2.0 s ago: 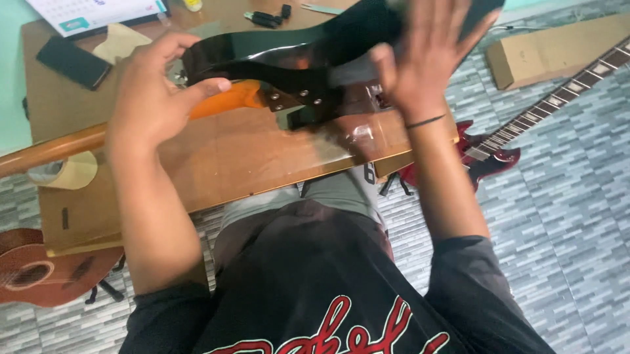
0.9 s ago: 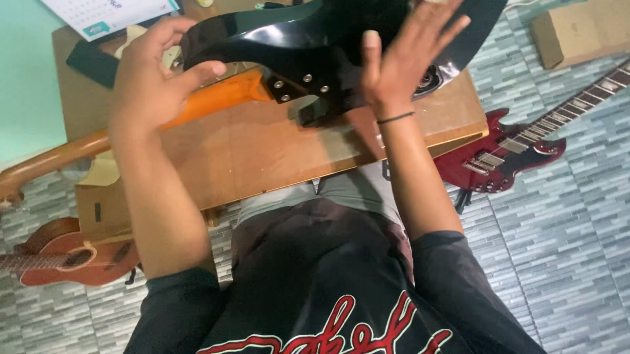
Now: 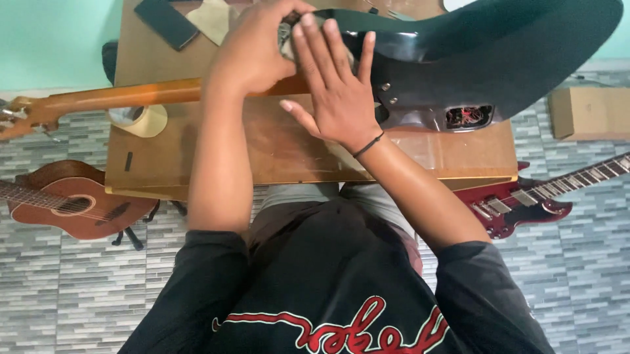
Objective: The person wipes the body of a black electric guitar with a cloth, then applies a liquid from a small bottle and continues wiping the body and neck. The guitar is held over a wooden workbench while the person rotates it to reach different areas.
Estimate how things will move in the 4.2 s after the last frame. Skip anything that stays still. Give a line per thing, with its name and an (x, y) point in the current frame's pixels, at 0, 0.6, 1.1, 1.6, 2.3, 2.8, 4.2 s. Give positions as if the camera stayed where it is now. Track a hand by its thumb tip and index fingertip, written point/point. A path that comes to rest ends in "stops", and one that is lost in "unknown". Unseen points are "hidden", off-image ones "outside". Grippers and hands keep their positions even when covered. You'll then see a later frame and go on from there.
black electric guitar with orange neck: (404, 74) (367, 60) (386, 67) (407, 67) (393, 70) (380, 65) (417, 74)
small grey wiping cloth: (289, 41) (391, 20) (413, 65) (365, 76) (375, 94) (398, 69) (469, 77)
left hand: (292, 55)/(309, 18) (327, 70)/(309, 13) (325, 58)/(310, 23) (327, 55)/(310, 8) (332, 47)/(310, 7) (333, 47)/(311, 7) (341, 42)/(329, 9)
right hand: (277, 102)/(296, 33) (341, 74)/(394, 7) (361, 96)/(420, 61) (332, 112)/(366, 75) (358, 126)/(388, 89) (388, 100)/(417, 61) (405, 96)/(457, 76)

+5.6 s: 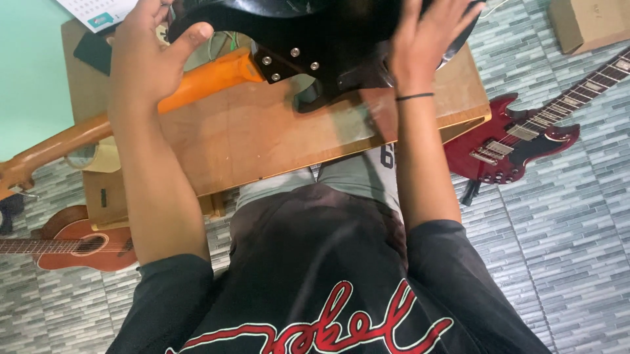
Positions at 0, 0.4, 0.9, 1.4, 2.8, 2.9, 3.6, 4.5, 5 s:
small grey wiping cloth: hidden (327, 94) (343, 83) (366, 44) outside outside (486, 6) hidden hidden
left hand: (207, 26)/outside (204, 23)/outside (203, 24)/outside (210, 19)/(186, 9) (214, 12)/outside (216, 13)/outside (216, 16)/outside (208, 20)/(186, 0) (208, 19)/outside
right hand: outside (295, 139)/(313, 97) (305, 129)/(336, 87) (323, 93)/(356, 49) (379, 23)/outside (354, 38)/outside outside outside outside

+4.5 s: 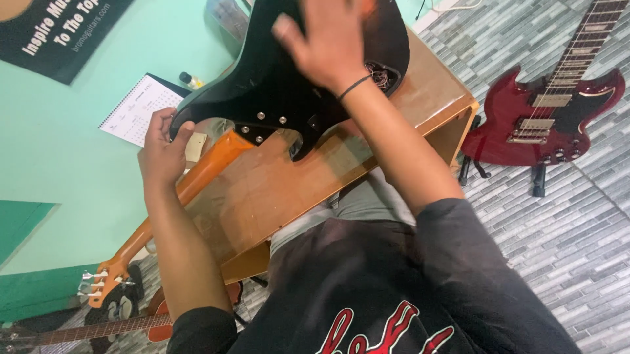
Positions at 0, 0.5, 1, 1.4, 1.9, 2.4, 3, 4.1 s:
black electric guitar with orange neck: (275, 101) (274, 100) (276, 99) (269, 95) (245, 101) (235, 111) (277, 102) (274, 100)
small grey wiping cloth: hidden hidden hidden (307, 62) (264, 81) (232, 80) (254, 116) (420, 36)
left hand: (191, 121)/(179, 113) (190, 121)/(178, 113) (194, 118)/(181, 111) (194, 110)/(182, 106) (193, 105)/(183, 101) (193, 115)/(180, 106) (190, 120)/(179, 110) (193, 123)/(182, 114)
right hand: (279, 24)/outside (283, 44)/(292, 3) (277, 44)/(291, 10) (273, 126)/(284, 74) (255, 133)/(251, 92) (232, 132)/(224, 90) (253, 160)/(239, 128) (373, 65)/(412, 40)

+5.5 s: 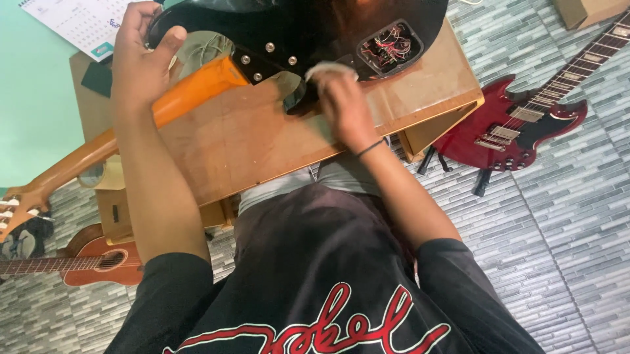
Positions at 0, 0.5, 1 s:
small grey wiping cloth: (331, 72) (320, 50) (319, 77)
right hand: (323, 88)/(315, 81) (319, 53)/(320, 50) (323, 83)/(317, 78)

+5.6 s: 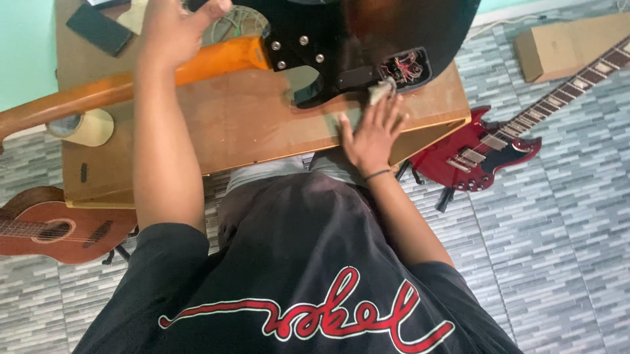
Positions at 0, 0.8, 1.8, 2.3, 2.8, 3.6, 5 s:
black electric guitar with orange neck: (321, 31) (327, 35) (326, 37) (326, 35) (327, 32) (306, 39) (267, 77)
small grey wiping cloth: (382, 91) (433, 82) (458, 62) (451, 66) (472, 44) outside (289, 106)
left hand: (225, 0)/outside (232, 3)/outside (234, 4)/outside (235, 1)/outside (233, 2)/outside (225, 30)/outside (151, 81)/(169, 76)
right hand: (341, 115)/(375, 90) (398, 70)/(427, 77) (423, 58)/(451, 57) (412, 61)/(443, 62) outside outside/(529, 2) (298, 95)/(301, 100)

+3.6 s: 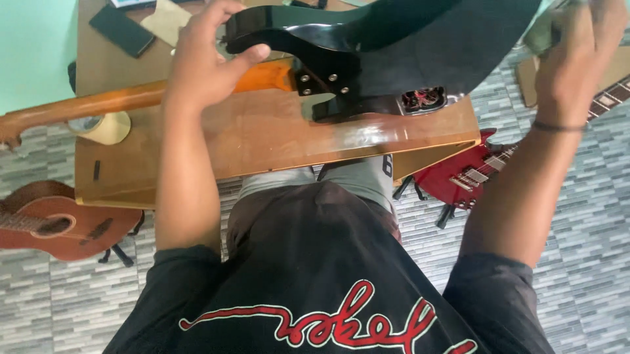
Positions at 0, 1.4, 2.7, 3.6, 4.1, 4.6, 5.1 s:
black electric guitar with orange neck: (340, 61) (290, 91) (296, 69) (321, 55) (330, 53) (329, 52) (321, 50)
small grey wiping cloth: (543, 31) (307, 119) (300, 114) (328, 109) (315, 104) (315, 103) (308, 105)
left hand: (264, 48)/(244, 16) (178, 87)/(191, 82) (71, 93)/(99, 97) (119, 66)/(133, 73) (147, 67)/(156, 75) (151, 69)/(159, 74) (149, 68)/(161, 74)
right hand: (544, 36)/(551, 42) (316, 109)/(320, 115) (337, 92)/(318, 92) (330, 60)/(323, 66) (322, 58)/(317, 67) (322, 62)/(318, 72) (314, 73)/(316, 78)

